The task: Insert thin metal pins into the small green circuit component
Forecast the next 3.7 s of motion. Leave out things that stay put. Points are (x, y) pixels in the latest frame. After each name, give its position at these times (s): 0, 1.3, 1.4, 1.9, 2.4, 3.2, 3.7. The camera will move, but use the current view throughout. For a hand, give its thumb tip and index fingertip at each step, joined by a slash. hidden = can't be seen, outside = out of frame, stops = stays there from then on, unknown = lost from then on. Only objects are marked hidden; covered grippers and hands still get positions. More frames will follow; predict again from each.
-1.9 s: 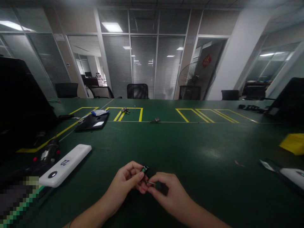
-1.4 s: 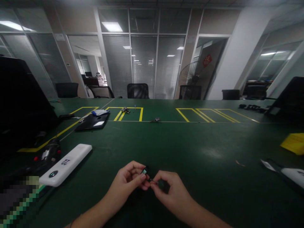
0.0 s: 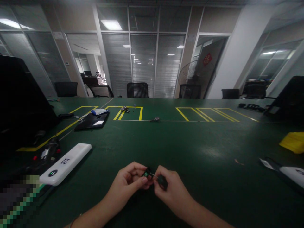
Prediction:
small dark-handled screwdriver: (160, 180) (159, 179) (159, 180) (158, 180) (160, 177) (162, 176) (163, 171)
small green circuit board: (146, 174) (144, 172) (144, 172) (146, 174) hidden hidden (165, 200)
small black plastic housing: (148, 171) (145, 174) (145, 174) (147, 177) (146, 172) hidden hidden
left hand: (148, 179)/(147, 171) (144, 172)/(147, 169) (144, 173)/(147, 170) (146, 173)/(149, 172) (143, 169)/(146, 168) (153, 190)/(155, 189) (158, 212)/(150, 188)
right hand: (156, 184)/(155, 186) (154, 176)/(151, 182) (154, 176)/(151, 182) (153, 176)/(150, 184) (155, 173)/(151, 180) (155, 172)/(152, 178) (155, 180)/(154, 178)

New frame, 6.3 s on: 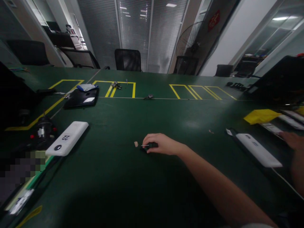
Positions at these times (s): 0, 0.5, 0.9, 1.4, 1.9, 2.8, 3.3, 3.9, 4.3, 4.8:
small dark-handled screwdriver: (151, 145) (147, 144) (147, 143) (148, 144) (148, 142) (153, 142) (153, 146) (153, 152) (151, 152) (153, 149)
small black plastic housing: (143, 149) (143, 149) (143, 149) hidden hidden (145, 140) (142, 141) (144, 147) (144, 146) (143, 144)
right hand: (148, 153)/(143, 148) (147, 153)/(139, 149) (146, 152)/(139, 148) (146, 151)/(139, 148) (146, 149)/(139, 145) (148, 147)/(147, 141) unknown

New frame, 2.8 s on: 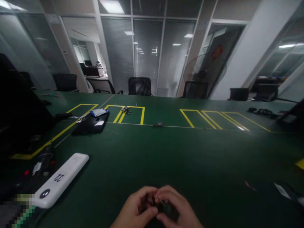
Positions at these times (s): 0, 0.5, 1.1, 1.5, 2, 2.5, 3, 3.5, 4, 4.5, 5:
small dark-handled screwdriver: (165, 206) (165, 216) outside outside (165, 223) (167, 217) (166, 217) (165, 214) (166, 216) (167, 219) (166, 219)
small black plastic housing: (154, 201) (150, 202) (151, 219) (152, 214) (150, 208) (147, 197) (151, 204) (149, 201) (149, 207) stops
left hand: (160, 210)/(162, 194) (156, 224)/(153, 192) outside/(160, 214) outside/(161, 213) (155, 224)/(156, 205) (146, 202)/(151, 188) (150, 209)/(155, 199) (152, 209)/(153, 198) (153, 215)/(155, 205) (154, 220)/(155, 209) (153, 217)/(156, 206)

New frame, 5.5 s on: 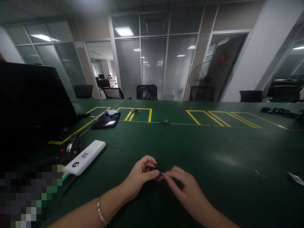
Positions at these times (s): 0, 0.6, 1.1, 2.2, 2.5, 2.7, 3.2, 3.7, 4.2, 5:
small green circuit board: hidden (156, 162) hidden hidden hidden hidden hidden hidden (158, 170) (157, 171)
small black plastic housing: (154, 170) (157, 160) (160, 170) (159, 172) (157, 167) (153, 163) (158, 164) (160, 170) (160, 172) (159, 173)
left hand: (160, 173)/(157, 165) (157, 165)/(159, 160) (159, 171)/(164, 167) (161, 173)/(162, 166) (158, 165)/(157, 160) (158, 165)/(158, 163) (158, 166)/(163, 165) (159, 170)/(163, 167) (161, 175)/(164, 168) (162, 176)/(164, 171)

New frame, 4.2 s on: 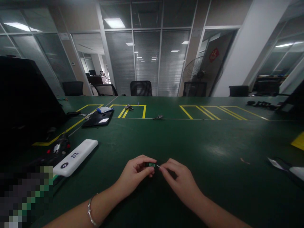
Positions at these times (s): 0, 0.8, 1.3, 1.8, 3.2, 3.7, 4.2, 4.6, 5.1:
small green circuit board: (152, 165) (150, 166) hidden hidden hidden hidden (152, 167) (152, 168) (154, 180)
left hand: (154, 170)/(158, 162) (155, 170)/(157, 165) (155, 169)/(158, 166) (154, 166)/(156, 162) (153, 167)/(150, 161) (154, 169)/(159, 157) (154, 170)/(157, 165) (155, 172)/(158, 167) (152, 167)/(156, 164)

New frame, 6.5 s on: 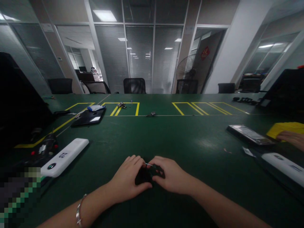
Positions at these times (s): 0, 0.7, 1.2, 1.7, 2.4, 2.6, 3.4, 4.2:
small dark-handled screwdriver: (156, 168) (162, 159) (159, 165) (158, 166) (157, 170) (158, 166) stops
small green circuit board: hidden (152, 159) (149, 165) (150, 164) (147, 165) (147, 161) (142, 160) (142, 162)
left hand: (151, 186)/(146, 173) (148, 170)/(148, 156) (150, 174)/(151, 161) (150, 174)/(150, 162) (149, 168)/(150, 164) (148, 166)/(149, 162) (143, 160)/(148, 156) (145, 165)/(150, 161)
right hand: (155, 179)/(148, 170) (153, 164)/(153, 158) (151, 171)/(149, 163) (151, 172)/(149, 165) (150, 174)/(147, 166) (151, 171)/(149, 162) (153, 162)/(151, 167) (152, 164)/(151, 169)

